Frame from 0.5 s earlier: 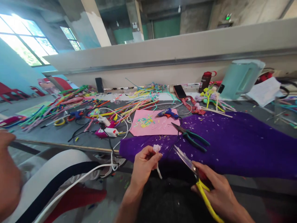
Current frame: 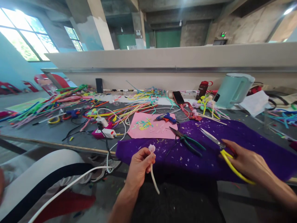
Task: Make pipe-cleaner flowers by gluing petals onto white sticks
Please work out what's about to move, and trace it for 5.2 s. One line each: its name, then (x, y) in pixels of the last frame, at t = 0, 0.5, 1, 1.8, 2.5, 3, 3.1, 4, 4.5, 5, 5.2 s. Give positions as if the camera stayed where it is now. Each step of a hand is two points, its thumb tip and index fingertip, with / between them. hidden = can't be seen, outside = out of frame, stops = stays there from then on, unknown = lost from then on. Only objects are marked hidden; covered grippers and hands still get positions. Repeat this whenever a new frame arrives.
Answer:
white stick with lilac pipe-cleaner flower: (152, 167) (151, 145) (150, 120) (151, 117) (149, 117) (151, 118) (151, 118) (148, 118) (147, 116) (149, 116) (151, 116)
scissors with yellow and red handles: (222, 147) (208, 135) (207, 129) (205, 120) stops
left hand: (155, 154)/(151, 157) (154, 133)/(151, 136) (152, 110)/(150, 113) (154, 108)/(153, 111) (152, 107)/(151, 111) (154, 108)/(153, 112) (154, 108)/(153, 112) (151, 107)/(150, 111) (149, 107)/(148, 111) (152, 108)/(150, 111) (153, 108)/(152, 111)
right hand: (222, 154)/(223, 141) (213, 140)/(209, 132) unknown

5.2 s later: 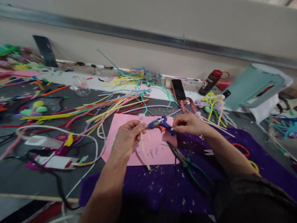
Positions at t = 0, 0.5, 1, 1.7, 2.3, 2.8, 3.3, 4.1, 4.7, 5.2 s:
white stick with lilac pipe-cleaner flower: (142, 141) (146, 144) (149, 147) (148, 154) (149, 154) (146, 150) (145, 150) (139, 148) (135, 145) (135, 144)
blue hot glue gun: (161, 123) (161, 123) (161, 123) (161, 123) (161, 123) (161, 123) (160, 123) (169, 101) (166, 119) (164, 119)
left hand: (146, 125)/(143, 129) (151, 127)/(147, 130) (153, 128)/(150, 133) (155, 134)/(151, 138) (156, 135)/(153, 138) (150, 128)/(147, 134) (148, 128)/(146, 134) (140, 125)/(138, 131) (137, 123)/(135, 128) (137, 124)/(135, 130)
right hand: (175, 129)/(175, 130) (166, 126)/(163, 127) (158, 129)/(155, 131) (158, 132)/(156, 133) (160, 134)/(158, 135) (169, 119)/(171, 122) (166, 130)/(170, 128) (173, 115)/(162, 110) (166, 133)/(164, 132) (163, 131)/(166, 131)

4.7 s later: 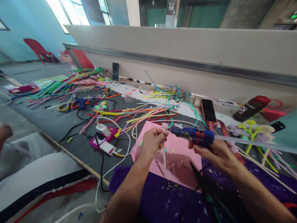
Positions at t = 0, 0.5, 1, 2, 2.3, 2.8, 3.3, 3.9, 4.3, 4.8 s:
white stick with lilac pipe-cleaner flower: (164, 151) (164, 150) (164, 150) (164, 150) (163, 150) (164, 149) (167, 152) (169, 163) (162, 166) (161, 167)
blue hot glue gun: (197, 135) (194, 135) (192, 136) (191, 137) (197, 130) (186, 129) (184, 134) stops
left hand: (169, 132)/(165, 136) (169, 132)/(166, 138) (169, 132)/(166, 138) (170, 133)/(166, 138) (169, 132)/(165, 137) (169, 132)/(166, 137) (174, 136)/(170, 140) (181, 143)/(176, 148) (180, 148)/(178, 153) (180, 151)/(178, 156)
right hand: (195, 149)/(192, 147) (192, 146)/(194, 147) (191, 147)/(193, 149) (190, 147)/(193, 149) (195, 140)/(194, 142) (188, 132)/(189, 135) (186, 136)/(192, 141) (185, 144)/(183, 145) (191, 142)/(188, 143) (188, 145)/(186, 147)

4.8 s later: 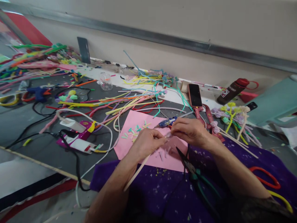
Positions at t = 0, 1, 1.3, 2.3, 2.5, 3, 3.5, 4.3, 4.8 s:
white stick with lilac pipe-cleaner flower: (146, 159) (147, 159) (145, 158) (159, 147) (162, 147) (150, 144) (152, 143) (153, 144) (156, 153)
left hand: (166, 140)/(165, 145) (168, 140)/(165, 145) (166, 134)/(163, 139) (167, 129)/(163, 135) (168, 131)/(167, 132) (158, 127)/(159, 130) (161, 128)/(161, 131) (162, 128)/(162, 132) (166, 133)/(163, 138)
right hand: (174, 133)/(172, 135) (175, 133)/(173, 136) (182, 125)/(174, 121) (161, 141)/(165, 148) (163, 140)/(167, 147) (174, 129)/(173, 132) (167, 152)/(161, 155) (167, 150)/(165, 151) (171, 134)/(169, 131)

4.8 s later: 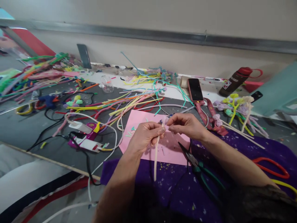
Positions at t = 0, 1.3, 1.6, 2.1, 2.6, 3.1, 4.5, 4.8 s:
white stick with lilac pipe-cleaner flower: (156, 147) (157, 146) (157, 148) (157, 148) (154, 146) (154, 145) (149, 141) (147, 145)
blue hot glue gun: (171, 120) (171, 120) (171, 120) (171, 120) (171, 120) (173, 118) (187, 103) (188, 101)
left hand: (165, 128)/(163, 133) (166, 127)/(162, 133) (166, 129)/(162, 134) (167, 129)/(163, 133) (161, 124)/(157, 129) (159, 124)/(156, 130) (155, 124)/(154, 128) (155, 123)/(152, 129)
right hand: (170, 129)/(168, 127) (167, 129)/(167, 129) (170, 129)/(167, 130) (171, 130)/(169, 131) (177, 117)/(179, 120) (178, 124)/(181, 123) (184, 119)/(182, 113) (186, 116)/(181, 115)

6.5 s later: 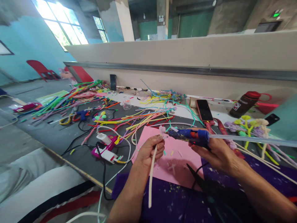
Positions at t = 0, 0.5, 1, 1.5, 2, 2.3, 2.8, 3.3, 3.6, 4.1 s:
white stick with lilac pipe-cleaner flower: (153, 163) (156, 162) (160, 160) (160, 162) stops
blue hot glue gun: (194, 135) (194, 135) (191, 137) (186, 139) (186, 140) (186, 138) stops
right hand: (193, 146)/(189, 139) (194, 146)/(198, 150) (191, 147)/(187, 137) (189, 148)/(183, 136) (189, 149)/(183, 136) (190, 147)/(183, 135) (191, 148)/(184, 136) stops

